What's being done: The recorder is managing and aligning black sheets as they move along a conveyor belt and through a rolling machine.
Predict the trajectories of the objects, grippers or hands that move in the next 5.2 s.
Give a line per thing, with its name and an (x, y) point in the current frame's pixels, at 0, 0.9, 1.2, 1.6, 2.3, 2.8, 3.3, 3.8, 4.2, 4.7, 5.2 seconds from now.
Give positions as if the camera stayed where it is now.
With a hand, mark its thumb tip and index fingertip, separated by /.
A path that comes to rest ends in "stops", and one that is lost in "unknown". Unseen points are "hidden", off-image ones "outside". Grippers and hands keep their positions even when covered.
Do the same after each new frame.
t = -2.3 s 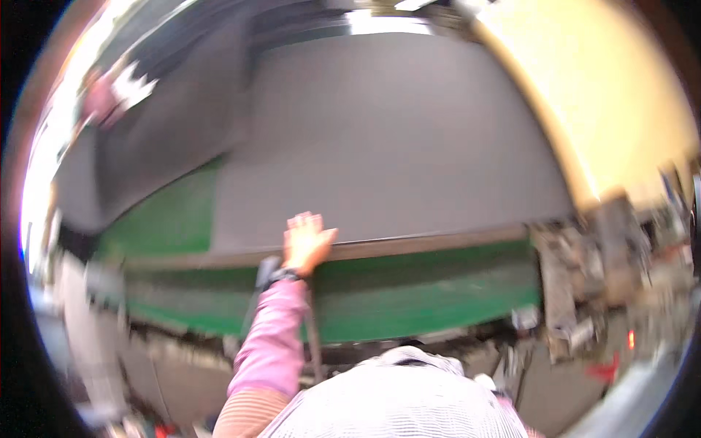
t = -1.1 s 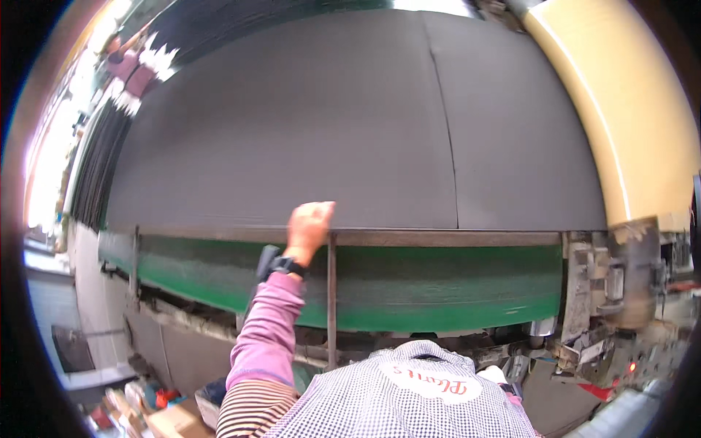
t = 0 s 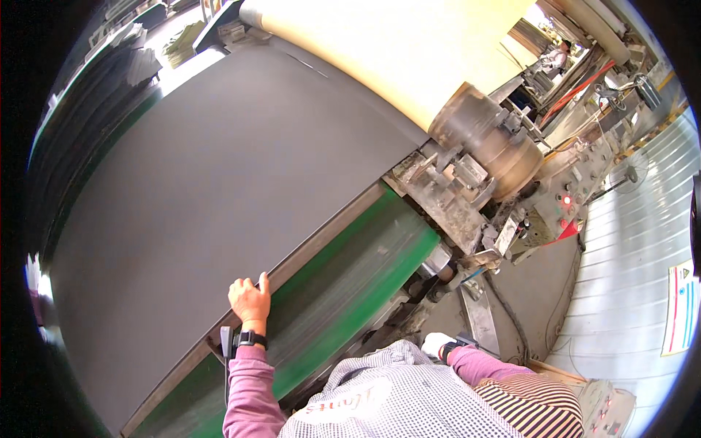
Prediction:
black sheet: (225, 181) (187, 206) (170, 220) (237, 191) (217, 182) (217, 182) (217, 182) hidden hidden hidden hidden
black sheet: hidden hidden hidden hidden (95, 325) (116, 293) (116, 310) (192, 198) (244, 166) (154, 237) (216, 196)
left hand: (264, 275)/(251, 285) (228, 299)/(217, 287) (213, 308)/(194, 304) (199, 313)/(194, 313) (162, 320)/(156, 325) (208, 315)/(197, 308) (164, 343)/(167, 353) (219, 312)/(210, 311) (283, 263)/(268, 260) (233, 292)/(229, 293) (204, 314)/(201, 313)
right hand: (424, 348)/(428, 348) (420, 340)/(424, 338) (421, 328)/(425, 328) (429, 340)/(433, 340) (435, 331)/(438, 330) (430, 340)/(435, 337) (390, 308)/(395, 309) (431, 351)/(434, 349) (437, 342)/(438, 343) (411, 312)/(414, 314) (446, 355)/(446, 353)

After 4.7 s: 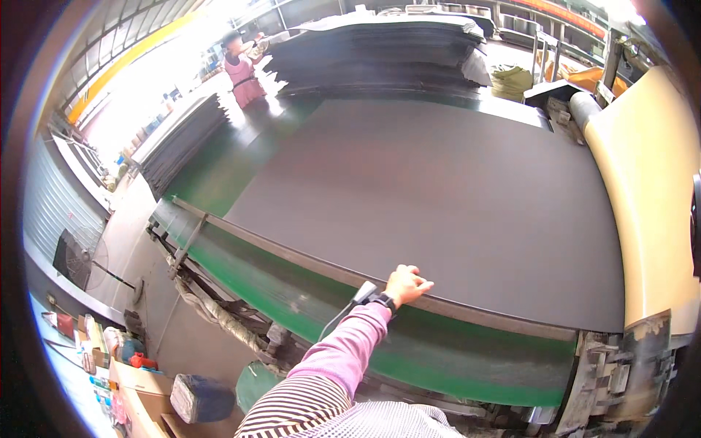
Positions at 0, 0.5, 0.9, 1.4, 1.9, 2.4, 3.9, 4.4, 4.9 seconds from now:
black sheet: (438, 197) (494, 225) (475, 221) (505, 219) (505, 219) (505, 219) hidden hidden hidden
black sheet: hidden hidden (349, 94) (349, 94) (362, 177) (435, 190) (462, 205) (473, 217) (512, 230)
left hand: (431, 286)/(425, 283) (393, 271)/(391, 267) (384, 262)/(377, 253) (438, 281)/(437, 273) (321, 240)/(312, 228) (381, 272)/(373, 264) (396, 275)/(389, 261) (387, 270)/(374, 266) (415, 284)/(415, 275)
right hand: (476, 430)/(474, 433) outside outside (475, 378)/(474, 375) (499, 320)/(502, 313) (508, 295)/(514, 282) (480, 426)/(479, 423) stops

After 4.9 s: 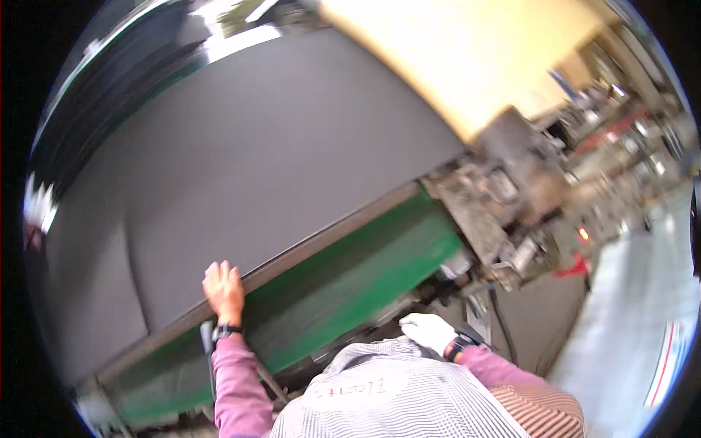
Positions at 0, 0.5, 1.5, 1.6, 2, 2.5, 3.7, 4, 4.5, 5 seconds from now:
black sheet: (274, 153) (343, 109) (343, 109) (343, 109) (343, 109) hidden hidden hidden hidden hidden
black sheet: (88, 279) (104, 280) (171, 191) (185, 185) (225, 166) (296, 127) (271, 138) (209, 169) (230, 159) (230, 159)
black sheet: hidden hidden hidden hidden hidden hidden (66, 298) (66, 298) (50, 301) (101, 236)
left hand: (238, 273)/(232, 266) (187, 281)/(176, 275) (199, 282)/(197, 285) (168, 298)/(169, 309) (201, 299)/(199, 301) (271, 280)/(266, 278) (235, 266)/(234, 259) (200, 290)/(200, 298) (180, 278)/(173, 276) (161, 311)/(149, 311)
right hand: (407, 327)/(405, 322) (409, 317)/(406, 314) (326, 218)/(321, 200) (344, 208)/(338, 192) (357, 180)/(354, 172) (432, 317)/(399, 271) outside (330, 381)/(298, 375) (294, 268)/(287, 258) (276, 244)/(270, 233)

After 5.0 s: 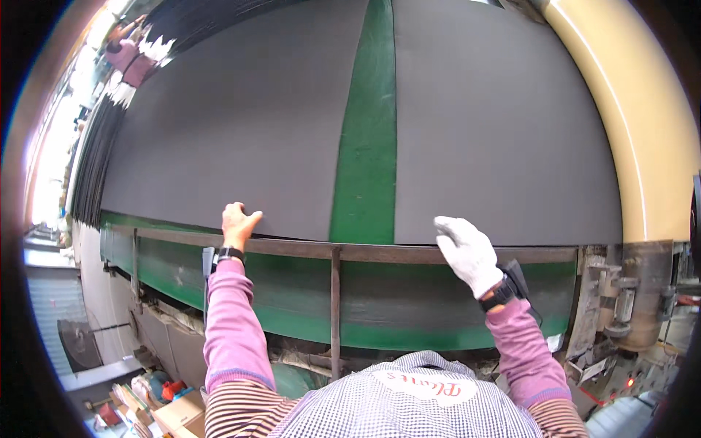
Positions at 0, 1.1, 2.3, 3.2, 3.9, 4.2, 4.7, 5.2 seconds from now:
black sheet: (230, 126) (524, 139) (359, 129) (467, 136) (505, 141) stops
black sheet: hidden hidden (113, 125) (113, 125) (252, 141) (288, 148) (309, 140) (435, 131)
left hand: (257, 214)/(241, 206) (326, 231)/(324, 219) (364, 222)/(350, 227) (360, 233)/(357, 211) (320, 216)/(305, 209) (376, 229)/(364, 216) (275, 223)/(272, 229) (359, 245)/(345, 238)
right hand: (443, 237)/(441, 221) (538, 272)/(545, 258) (487, 368)/(484, 363) (477, 388)/(478, 388) (474, 331)/(472, 320) (454, 247)/(455, 231) (539, 235)/(542, 223) (486, 340)/(486, 326)

